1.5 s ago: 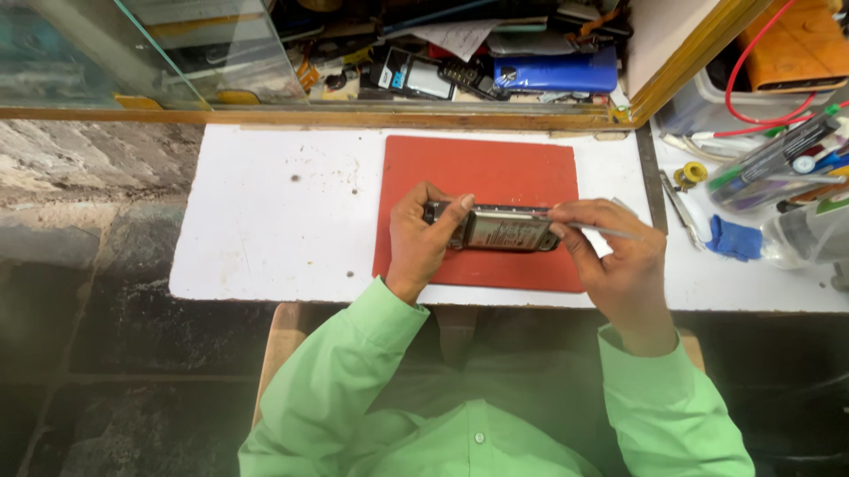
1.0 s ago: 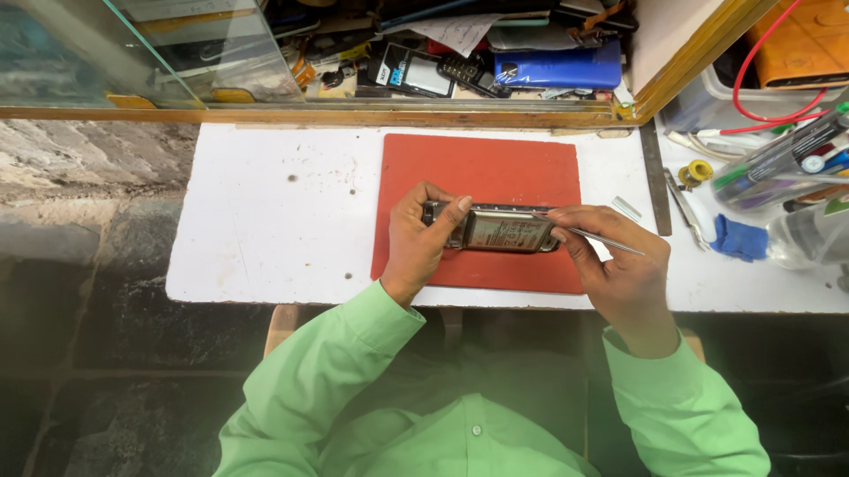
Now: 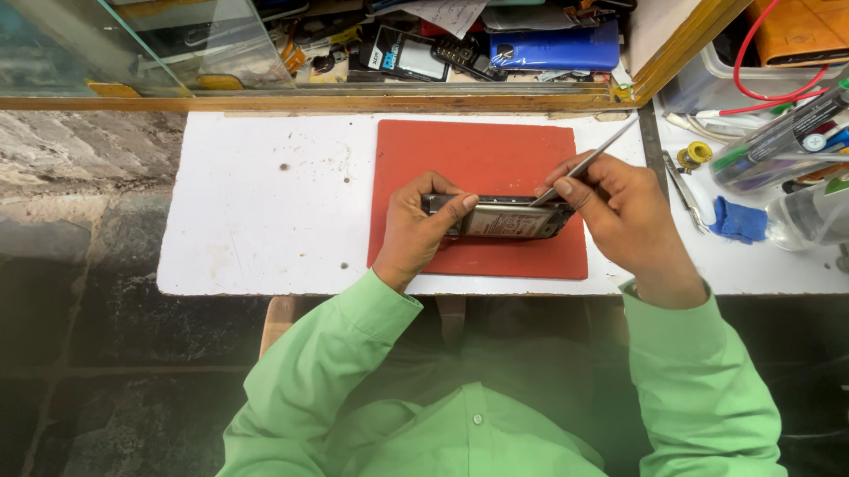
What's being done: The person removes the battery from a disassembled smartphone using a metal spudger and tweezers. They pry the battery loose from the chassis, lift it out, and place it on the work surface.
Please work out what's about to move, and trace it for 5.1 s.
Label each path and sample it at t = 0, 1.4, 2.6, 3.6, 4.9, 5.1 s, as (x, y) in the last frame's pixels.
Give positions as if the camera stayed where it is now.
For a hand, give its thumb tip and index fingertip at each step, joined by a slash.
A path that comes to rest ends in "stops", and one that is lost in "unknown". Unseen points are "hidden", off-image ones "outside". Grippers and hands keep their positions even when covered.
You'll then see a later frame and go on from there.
thin metal spudger: (584, 162) (585, 185) (585, 180) (583, 189) (591, 189) (597, 187)
right hand: (562, 184)/(552, 184) (555, 197)/(549, 193) (556, 190)/(551, 184) (552, 198)/(554, 191) (566, 195)/(588, 186) (573, 197)/(596, 187)

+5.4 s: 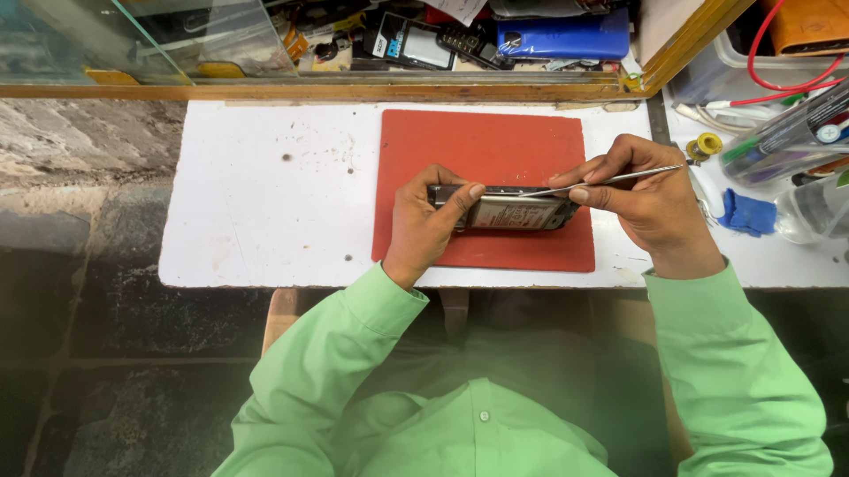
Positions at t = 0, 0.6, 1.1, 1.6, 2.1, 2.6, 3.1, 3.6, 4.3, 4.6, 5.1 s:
disassembled smartphone chassis: (501, 208) (498, 210) (497, 210) (499, 207) (498, 209) (497, 209) (497, 208) (497, 208) (476, 200) (470, 195) (478, 195)
silver phone battery: (513, 212) (510, 215) (511, 215) (509, 213) (508, 215) (508, 214) (507, 215) (507, 214) (489, 204) (483, 198) (491, 201)
thin metal spudger: (604, 182) (589, 187) (582, 204) (588, 175) (583, 184) (578, 186) (577, 207) (577, 182) (528, 158) (515, 146) (516, 155)
clear plastic bottle with green and white label: (821, 207) (821, 207) (821, 207) (821, 207) (821, 207) (821, 207) (821, 207) (821, 207) (821, 207) (821, 207) outside
left hand: (478, 187)/(466, 195) (478, 190)/(466, 198) (477, 188)/(466, 197) (477, 186)/(465, 194) (477, 188)/(467, 195) (476, 187)/(465, 196) (477, 188)/(466, 196) (476, 188)/(466, 195) (447, 181)/(439, 187) (440, 177)/(433, 182) (440, 180)/(432, 185)
right hand: (581, 194)/(601, 184) (553, 202)/(556, 189) (548, 207)/(551, 200) (550, 192)/(555, 183) (551, 195)/(562, 186) (540, 198)/(545, 193) (542, 209)/(544, 205) (543, 194)/(554, 186) (676, 171)/(750, 145) outside outside

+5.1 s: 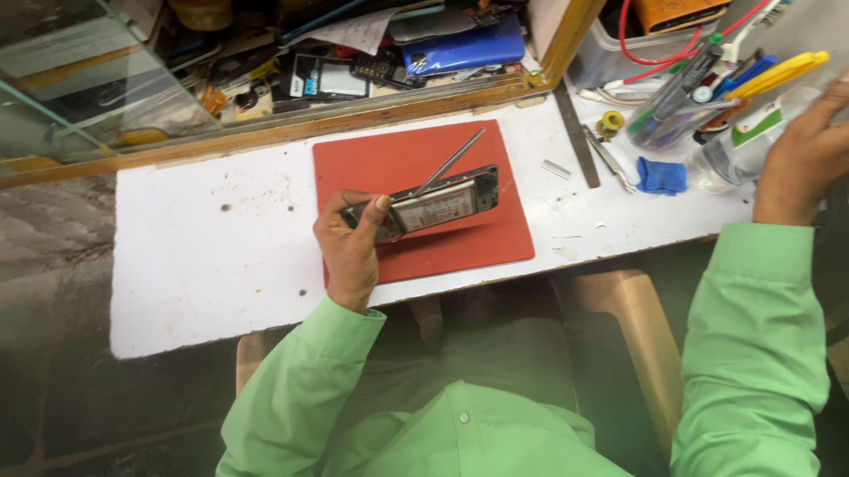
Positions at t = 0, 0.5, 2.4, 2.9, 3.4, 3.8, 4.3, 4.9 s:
thin metal spudger: (450, 162) (479, 164) (474, 144) (459, 143) (467, 147) (472, 149) (479, 157) (480, 163)
clear plastic bottle with green and white label: (767, 135) (713, 218) hidden hidden (724, 167) stops
left hand: (384, 198)/(379, 204) (395, 202)/(390, 205) (402, 186)/(396, 196) (391, 188)/(385, 196) (397, 187)/(391, 196) (398, 186)/(395, 199) stops
right hand: (841, 66)/(836, 68) (765, 183)/(788, 160) unknown

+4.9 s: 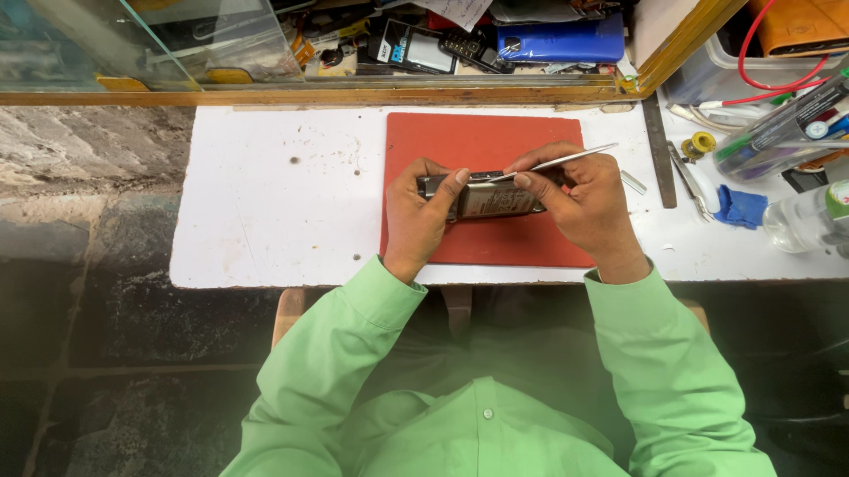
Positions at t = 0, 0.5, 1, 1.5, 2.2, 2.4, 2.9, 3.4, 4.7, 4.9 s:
thin metal spudger: (550, 163) (538, 151) (527, 153) (533, 167) (552, 155) (545, 149) (542, 163) (552, 162) (562, 172) (577, 160)
right hand: (519, 179)/(518, 171) (508, 173)/(507, 164) (495, 175)/(495, 167) (497, 181)/(495, 174) (521, 171)/(519, 165) (515, 173)/(512, 169) (510, 179)/(511, 171) (517, 178)/(517, 170) (527, 183)/(526, 177) (541, 174)/(540, 168)

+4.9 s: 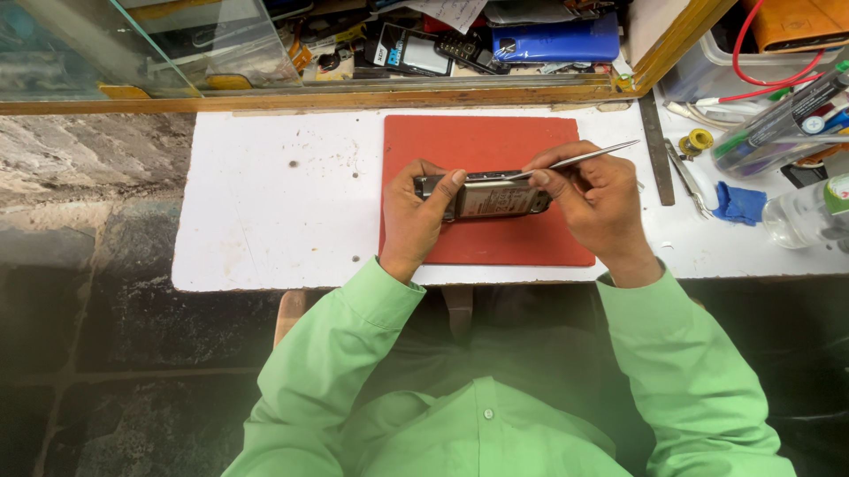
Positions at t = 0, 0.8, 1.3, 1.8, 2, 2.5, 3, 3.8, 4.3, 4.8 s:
thin metal spudger: (574, 159) (568, 168) (572, 176) (571, 153) (566, 155) (569, 174) (568, 177) (575, 164) (577, 171) (588, 145)
right hand: (538, 174)/(537, 167) (535, 180)/(534, 173) (536, 183)/(536, 177) (542, 172)/(541, 167) (535, 175)/(535, 170) (537, 182)/(539, 176) (539, 184)/(540, 177) (542, 177)/(546, 171) (545, 180)/(549, 173) (555, 170)/(558, 162)

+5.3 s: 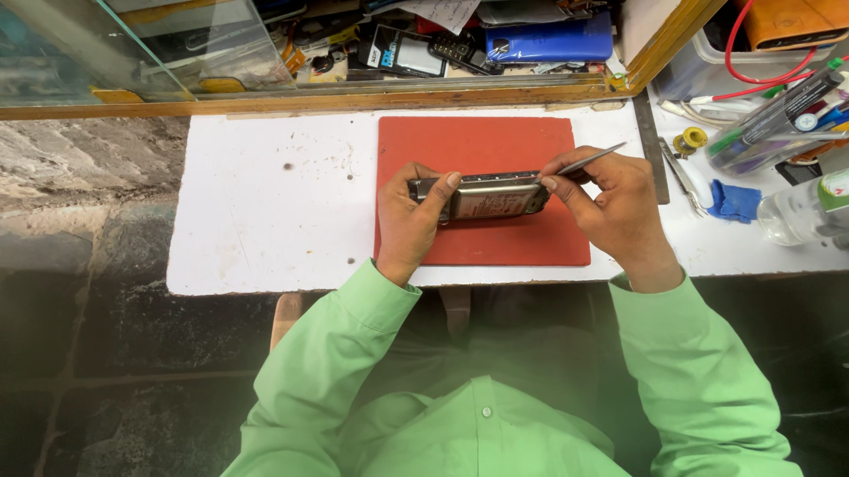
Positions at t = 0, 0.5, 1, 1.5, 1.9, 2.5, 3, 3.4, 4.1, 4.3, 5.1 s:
silver phone battery: (494, 201) (494, 203) (495, 205) (494, 205) (489, 213) (490, 218) (492, 229) (492, 235) (495, 244) (499, 250) (518, 240)
thin metal spudger: (581, 163) (585, 182) (578, 154) (565, 168) (558, 207) (558, 227) (552, 255) (546, 266) (556, 282) (560, 293) (561, 326)
left hand: (454, 176)/(444, 188) (455, 175)/(446, 188) (456, 179)/(446, 192) (455, 177)/(448, 191) (452, 173)/(443, 189) (453, 173)/(445, 186) (452, 170)/(443, 176) (448, 169)/(437, 164) (422, 177)/(428, 151) (422, 178)/(425, 142) (485, 254)/(491, 255)
right hand: (547, 179)/(549, 170) (549, 186)/(548, 178) (542, 181)/(542, 170) (532, 189)/(533, 179) (532, 212)/(529, 200) (532, 222)/(530, 212) (528, 244)/(531, 232) (524, 256)/(528, 245) (531, 270)/(537, 267) (534, 278)/(543, 276) (525, 294)/(541, 298)

